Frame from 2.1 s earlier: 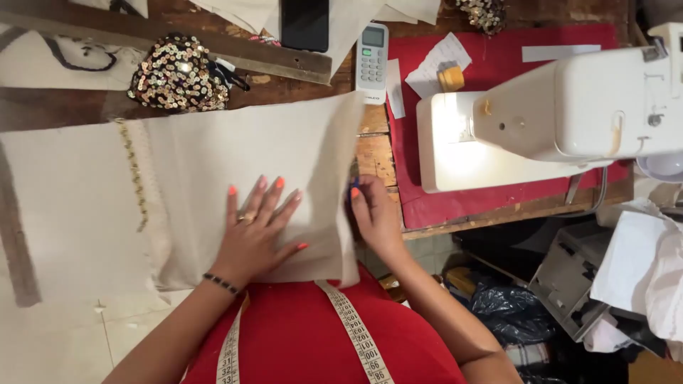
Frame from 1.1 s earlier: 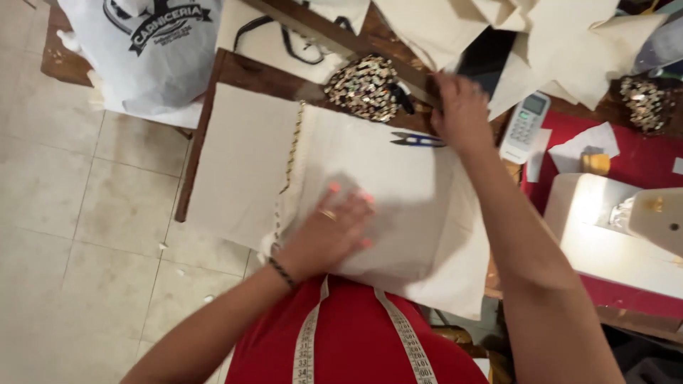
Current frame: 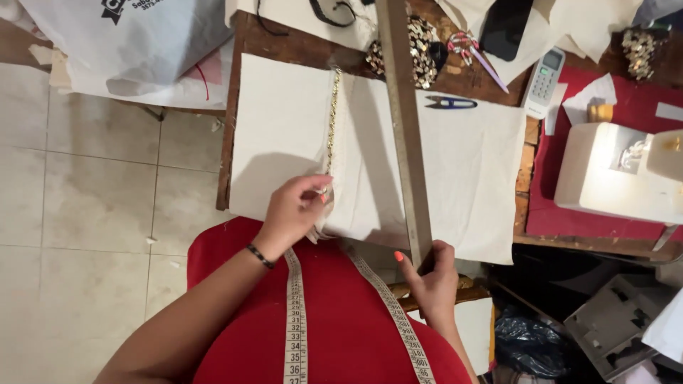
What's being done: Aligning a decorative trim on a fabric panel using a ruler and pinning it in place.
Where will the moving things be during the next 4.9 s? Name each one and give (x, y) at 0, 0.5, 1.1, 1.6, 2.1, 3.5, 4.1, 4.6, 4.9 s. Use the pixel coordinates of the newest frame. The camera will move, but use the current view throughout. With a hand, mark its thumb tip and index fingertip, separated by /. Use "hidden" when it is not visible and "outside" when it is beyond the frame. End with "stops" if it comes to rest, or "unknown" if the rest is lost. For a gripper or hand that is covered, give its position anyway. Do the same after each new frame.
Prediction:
cream fabric panel: (374, 160) (374, 160) (374, 160) (374, 160) (374, 160) (374, 160) (374, 160) (381, 151) (386, 136)
long metal ruler: (406, 123) (412, 138) (299, 123) (282, 166) (261, 130) (263, 92) (243, 117) (285, 116) (290, 104)
sequined black pouch: (418, 53) (418, 53) (418, 53) (418, 53) (418, 53) outside outside outside outside
black smartphone: (506, 23) (506, 23) (506, 23) (506, 23) (506, 23) (506, 23) outside (510, 10) (510, 10)
gold beaded trim: (330, 155) (326, 169) (332, 150) stops
left hand: (326, 200)/(332, 180) (320, 229)/(314, 206) (326, 199)/(316, 182) (276, 141)/(279, 147) (288, 169)/(270, 155) (278, 191)/(253, 170) (273, 206)/(247, 186) (300, 172)/(264, 121) (307, 146)/(270, 95)
right hand: (399, 258)/(428, 250) (403, 275)/(432, 257) (356, 263)/(383, 230) (354, 222)/(351, 207) (352, 108)/(351, 88) outside outside (400, 137)/(419, 99) (407, 118)/(428, 80)

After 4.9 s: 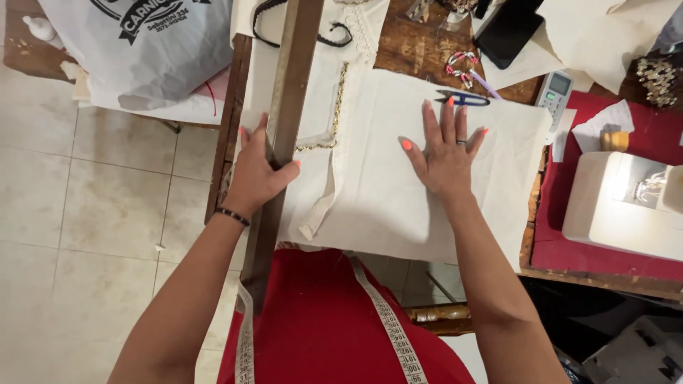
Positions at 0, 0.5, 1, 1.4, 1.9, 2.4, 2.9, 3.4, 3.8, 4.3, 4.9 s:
long metal ruler: (283, 128) (272, 157) (253, 157) (281, 68) (302, 68) stops
gold beaded trim: (332, 144) (332, 144) (332, 144) (332, 144) (334, 144) (330, 135) (339, 155) (331, 165) (328, 172) stops
white lace strip: (339, 160) (339, 160) (338, 160) (345, 160) (342, 165) (351, 120) (349, 162) (341, 166) (337, 172) stops
left hand: (298, 170)/(266, 118) (274, 224)/(262, 156) (267, 193)/(275, 109) (301, 90)/(352, 66) (317, 142)/(324, 133) (324, 151)/(321, 134) (328, 193)/(323, 179) (323, 234)/(319, 220) (315, 237)/(313, 226) stops
right hand: (404, 144)/(427, 107) (336, 200)/(357, 175) (331, 192)/(335, 188) (331, 198)/(337, 206) (329, 208)/(328, 206) (352, 114)/(349, 115) (336, 228)/(330, 228) (326, 243)/(325, 242) (322, 250)/(320, 252) (327, 250)/(328, 259) (323, 253)/(321, 261)

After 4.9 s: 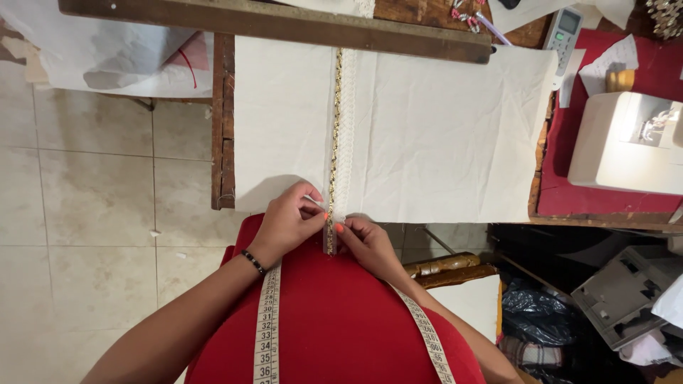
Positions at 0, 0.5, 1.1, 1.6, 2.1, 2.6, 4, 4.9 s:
cream fabric panel: (390, 130) (390, 130) (390, 130) (390, 130) (366, 133) (380, 141) (388, 139) (388, 139)
blue thread snips: (493, 50) (493, 50) (493, 50) (493, 50) (493, 50) hidden (457, 146) (385, 125)
gold beaded trim: (335, 147) (339, 153) (345, 117) (341, 102) (369, 70) (311, 91) (249, 80) (235, 83)
white lace strip: (346, 147) (346, 150) (326, 100) (310, 116) (275, 103) (262, 116) (260, 103) (259, 101)
left hand: (324, 216)/(319, 202) (335, 210)/(319, 183) (272, 73)/(263, 65) (218, 106)/(198, 92) (354, 119)/(337, 100) (339, 112)/(331, 109) (338, 109)/(337, 103) (335, 104)/(335, 104)
right hand: (335, 226)/(333, 234) (336, 232)/(334, 239) (369, 202)/(367, 197) (369, 205)/(365, 194) (547, 131)/(555, 116) (491, 143)/(492, 130) (499, 151)/(499, 143) (389, 138)/(387, 122)

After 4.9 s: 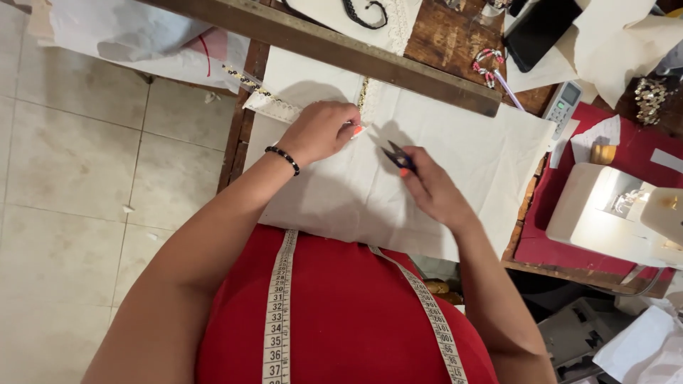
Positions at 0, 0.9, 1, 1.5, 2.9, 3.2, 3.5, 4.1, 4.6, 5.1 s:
blue thread snips: (400, 159) (378, 150) (377, 151) (377, 148) (379, 145) (379, 146) (380, 146) (379, 143) stops
right hand: (400, 171)/(400, 155) (367, 153)/(375, 148) (368, 153)/(375, 148) (367, 151)/(374, 144) (366, 148)/(374, 142) (368, 148)/(374, 142) (369, 149)/(377, 143) (368, 146)/(374, 141) stops

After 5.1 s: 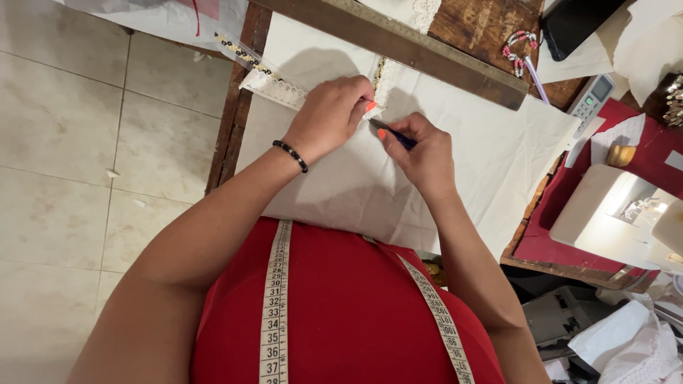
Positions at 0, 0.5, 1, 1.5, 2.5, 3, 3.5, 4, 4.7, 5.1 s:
left hand: (365, 104)/(366, 104) (368, 109)/(370, 104) (365, 104)/(360, 102) (366, 104)/(364, 97) (365, 100)/(366, 94) (364, 100)/(365, 93) (363, 100)/(366, 94) (364, 95)/(366, 88) (362, 97)/(367, 90) (368, 111)/(372, 95)
right hand: (382, 134)/(389, 130) (376, 143)/(385, 132) (378, 147)/(386, 139) (384, 135)/(392, 131) (377, 128)/(385, 128) (387, 129)/(391, 127) (380, 128)/(387, 126) stops

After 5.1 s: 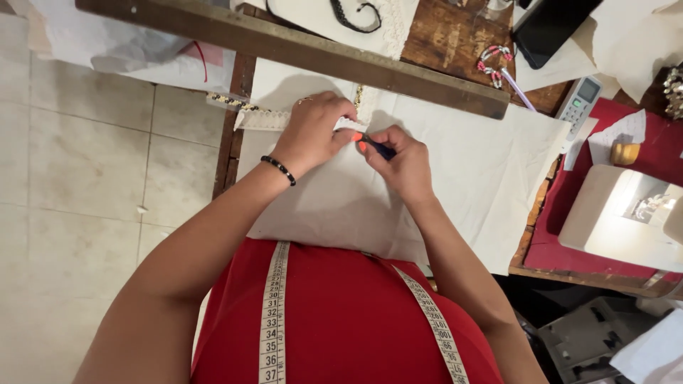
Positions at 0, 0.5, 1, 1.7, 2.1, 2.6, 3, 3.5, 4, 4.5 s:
left hand: (352, 133)/(353, 119) (353, 122)/(355, 117) (353, 125)/(355, 120) (353, 122)/(352, 117) stops

